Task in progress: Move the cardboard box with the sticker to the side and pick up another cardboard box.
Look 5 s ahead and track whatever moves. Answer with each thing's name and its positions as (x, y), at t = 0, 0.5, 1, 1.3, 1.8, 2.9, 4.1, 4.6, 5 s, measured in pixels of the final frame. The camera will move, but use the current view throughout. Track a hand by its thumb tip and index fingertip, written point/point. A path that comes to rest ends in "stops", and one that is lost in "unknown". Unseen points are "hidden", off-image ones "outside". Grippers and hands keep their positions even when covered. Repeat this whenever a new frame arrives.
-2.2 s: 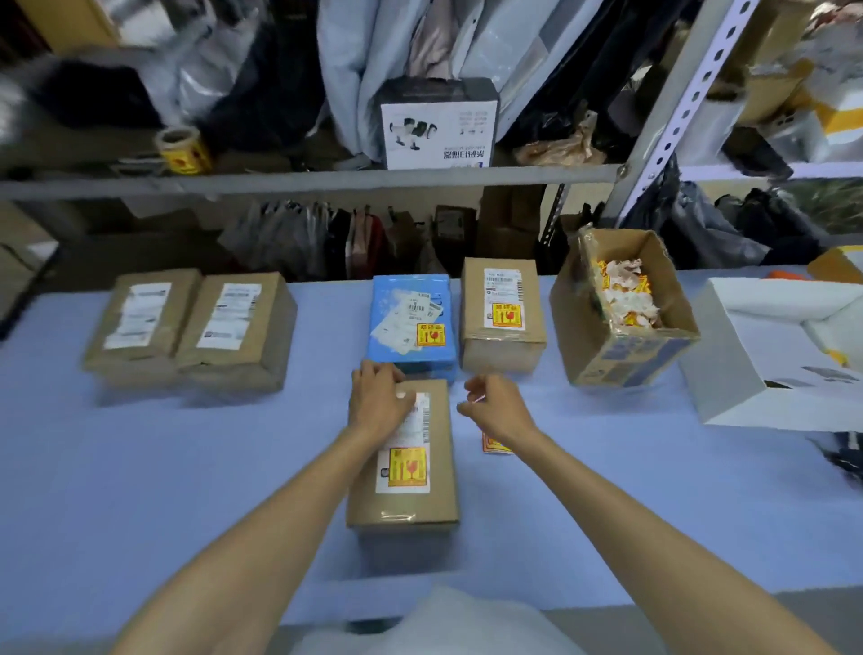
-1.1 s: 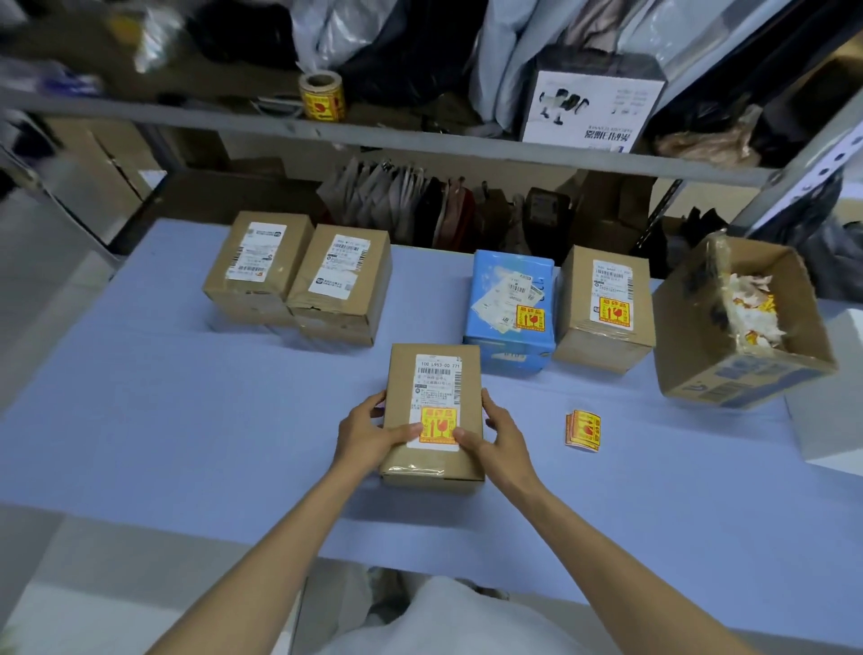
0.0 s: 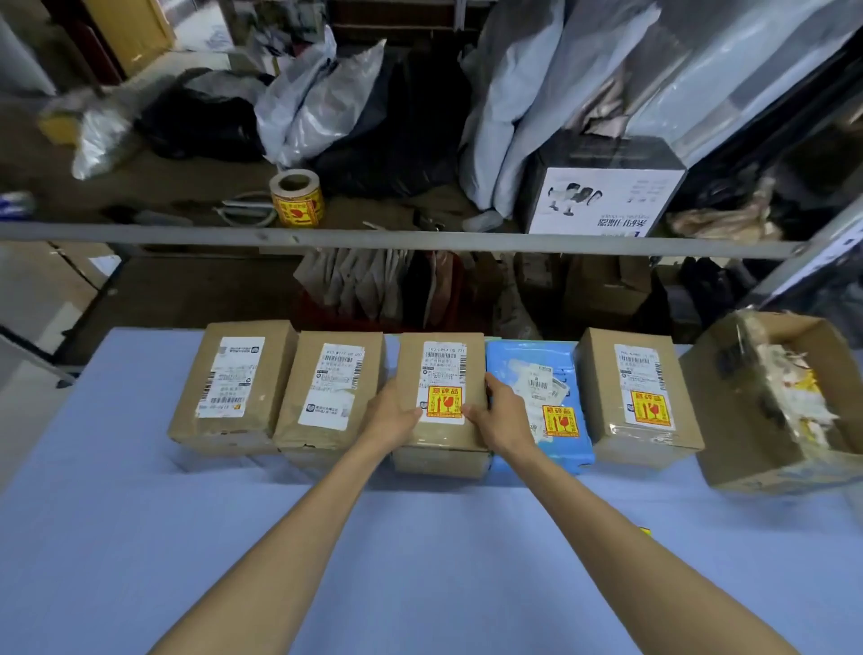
brown cardboard box with creased edge and shipping label: (330, 396) (330, 396) (330, 396) (340, 393) (341, 392) (397, 563) (548, 569) (555, 576) (557, 580)
left hand: (420, 409)/(409, 376) (427, 414)/(414, 382) (387, 411)/(387, 390) (323, 394)/(317, 363) (336, 387)/(294, 358) (365, 587)/(337, 536) (519, 562)/(489, 511) (523, 568)/(499, 491) (528, 566)/(498, 490)
right hand: (462, 405)/(474, 377) (468, 409)/(481, 389) (474, 410)/(480, 382) (380, 405)/(385, 379) (346, 400)/(369, 375) (428, 556)/(437, 521) (571, 566)/(584, 534) (579, 569)/(594, 534) (650, 542)/(653, 527)

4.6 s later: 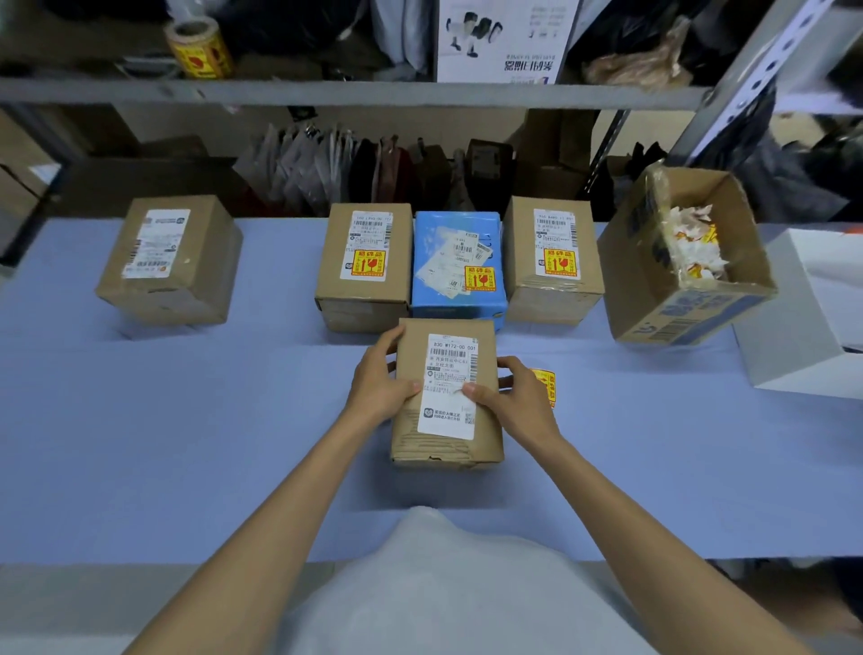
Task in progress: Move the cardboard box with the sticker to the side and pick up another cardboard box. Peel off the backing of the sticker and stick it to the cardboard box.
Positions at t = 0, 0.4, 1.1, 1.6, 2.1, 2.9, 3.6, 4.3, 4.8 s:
yellow and red fragile sticker: (543, 386) (539, 387) (548, 386) (540, 359) (480, 324) (472, 332) (489, 331) (493, 334) (471, 333)
left hand: (419, 386)/(402, 327) (422, 383)/(402, 326) (420, 384)/(399, 326) (424, 375)/(403, 320) (469, 323)/(465, 311) (450, 317)/(451, 320) (465, 335)/(471, 340) (469, 342)/(474, 345) (461, 334)/(470, 338)
right hand: (466, 382)/(487, 360) (546, 376)/(553, 367) (546, 388)/(560, 375) (532, 355)/(545, 351) (459, 330)/(472, 315) (469, 321)/(478, 313) (491, 311)/(485, 305) (487, 315)/(481, 308) (477, 330)/(470, 327)

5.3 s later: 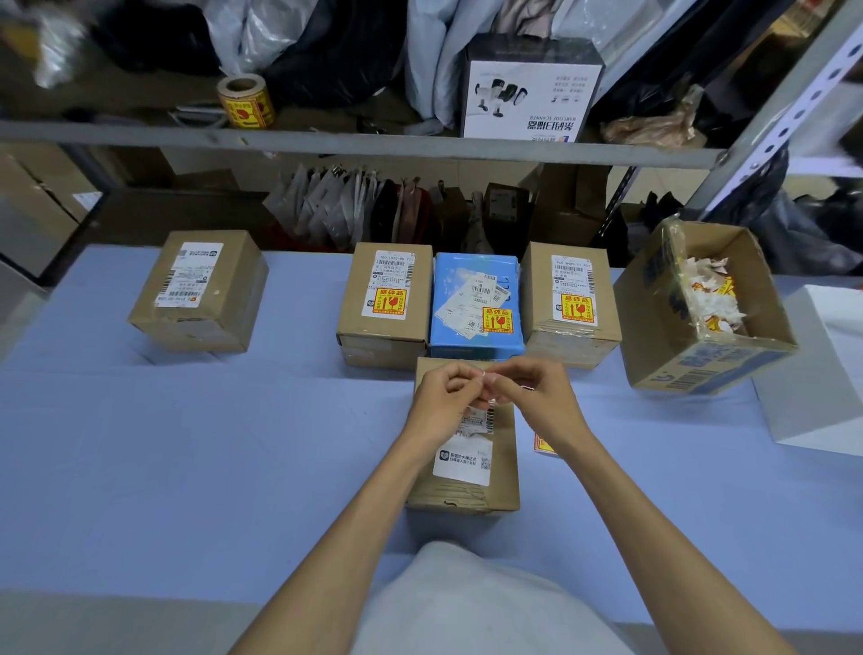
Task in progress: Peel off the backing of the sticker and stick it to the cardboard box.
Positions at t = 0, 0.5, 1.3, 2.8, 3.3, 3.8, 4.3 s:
yellow and red fragile sticker: (485, 385) (483, 386) (482, 382) (497, 370) (493, 371) (509, 377) (503, 373)
white sticker backing paper: hidden hidden (470, 372) (446, 364) (449, 363) hidden hidden
left hand: (482, 377)/(486, 380) (482, 367)/(476, 385) (478, 367)/(478, 375) (450, 357)/(460, 379) (451, 375)/(464, 359) (497, 380)/(483, 366) (505, 383)/(494, 375)
right hand: (486, 375)/(480, 373) (485, 374)/(475, 375) (496, 372)/(487, 375) (524, 360)/(515, 363) (520, 362)/(510, 365) (519, 368)/(510, 371) (525, 366)/(515, 371)

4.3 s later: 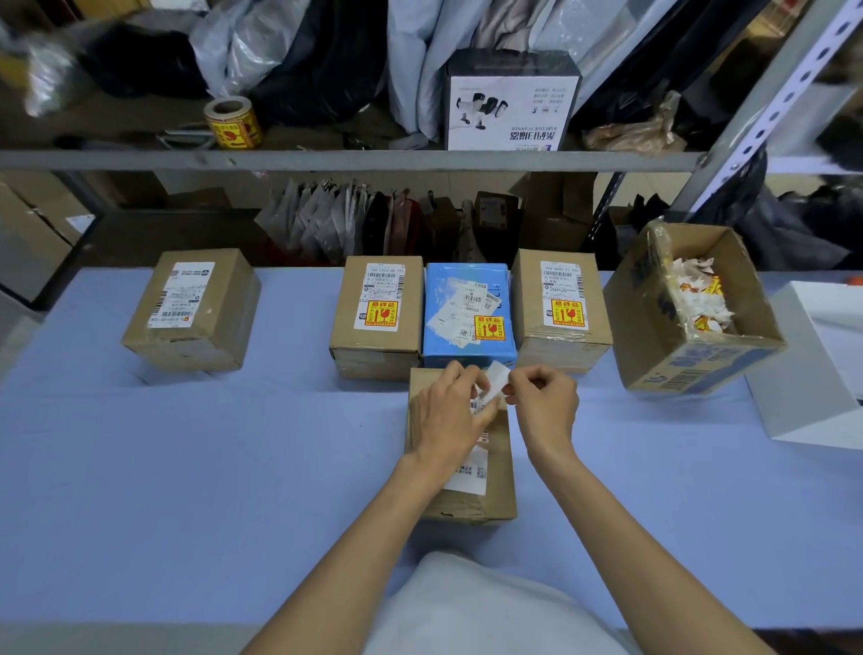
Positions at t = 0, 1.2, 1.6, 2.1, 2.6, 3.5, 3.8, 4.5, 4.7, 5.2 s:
yellow and red fragile sticker: (495, 381) (491, 389) (487, 421) (484, 436) (465, 459) stops
left hand: (497, 391)/(485, 383) (468, 374)/(475, 379) (472, 412)/(469, 411) (468, 429)/(447, 414) (450, 454)/(431, 444) (451, 453)/(433, 440) (454, 455)/(438, 437) (443, 453)/(450, 442) (433, 422)/(450, 415) (487, 378)/(482, 366)
right hand: (516, 374)/(507, 379) (504, 388)/(506, 388) (506, 418)/(507, 418) (496, 436)/(508, 425) (476, 455)/(501, 433) (474, 462)/(495, 439) (473, 460)/(492, 433) (465, 474)/(468, 451) (495, 443)/(493, 430) (489, 388)/(491, 378)

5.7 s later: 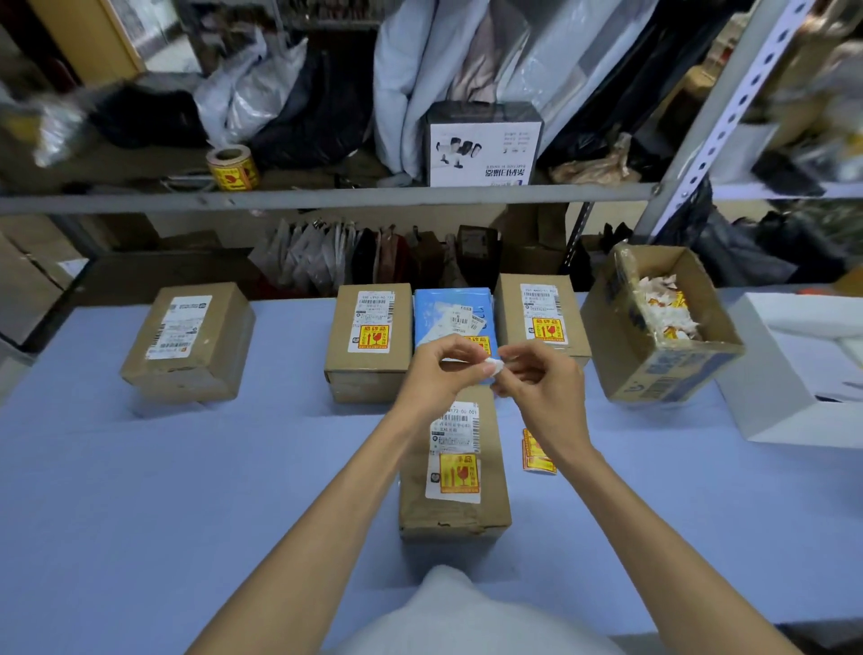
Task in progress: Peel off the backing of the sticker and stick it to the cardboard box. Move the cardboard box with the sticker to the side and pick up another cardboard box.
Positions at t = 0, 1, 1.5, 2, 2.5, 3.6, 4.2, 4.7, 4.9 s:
brown cardboard box with creased edge and shipping label: (454, 461) (454, 461) (454, 461) (454, 461) (454, 461) (396, 470) (258, 437) (269, 343) (276, 335)
yellow and red fragile sticker: (460, 473) (460, 473) (460, 473) (460, 473) (460, 473) (403, 486) (260, 449) (266, 343) (272, 334)
white sticker backing paper: (492, 366) (512, 360) (633, 346) hidden hidden hidden hidden hidden hidden
left hand: (496, 363)/(489, 359) (511, 359)/(513, 351) (631, 349)/(631, 345) (651, 305)/(650, 295) (605, 320)/(599, 299) (387, 483)/(350, 451) (232, 454)/(206, 424) (248, 350)/(227, 322) (255, 340)/(243, 314)
right hand: (491, 363)/(495, 357) (513, 361)/(512, 352) (632, 350)/(634, 350) (714, 304)/(697, 290) (636, 328)/(628, 315) (418, 476)/(434, 423) (283, 441)/(290, 419) (277, 354)/(290, 329) (284, 342)/(297, 321)

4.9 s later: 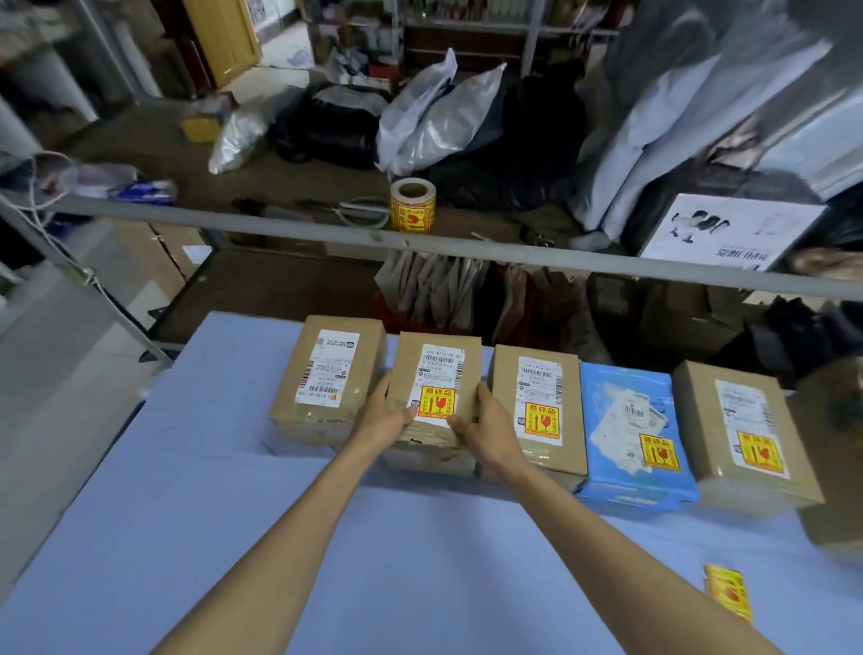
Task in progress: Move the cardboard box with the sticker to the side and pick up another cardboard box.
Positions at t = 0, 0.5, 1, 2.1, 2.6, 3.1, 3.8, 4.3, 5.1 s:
taped brown cardboard box with shipping label: (329, 378) (329, 378) (339, 377) (322, 517) (471, 535) (615, 569) (599, 569) (594, 568) (594, 576)
left hand: (418, 408)/(402, 371) (417, 409)/(400, 370) (332, 377)/(317, 354) (291, 553)/(274, 523) (469, 613)/(436, 538) (662, 632)/(604, 531) (654, 634)/(596, 534) (645, 634)/(581, 519) (659, 623)/(605, 515)
right hand: (450, 416)/(463, 391) (454, 420)/(471, 390) (397, 395)/(392, 380) (331, 542)/(358, 490) (504, 589)/(527, 530) (693, 639)/(712, 597) (684, 635)/(711, 581) (722, 606)/(712, 585) (737, 597)/(762, 582)

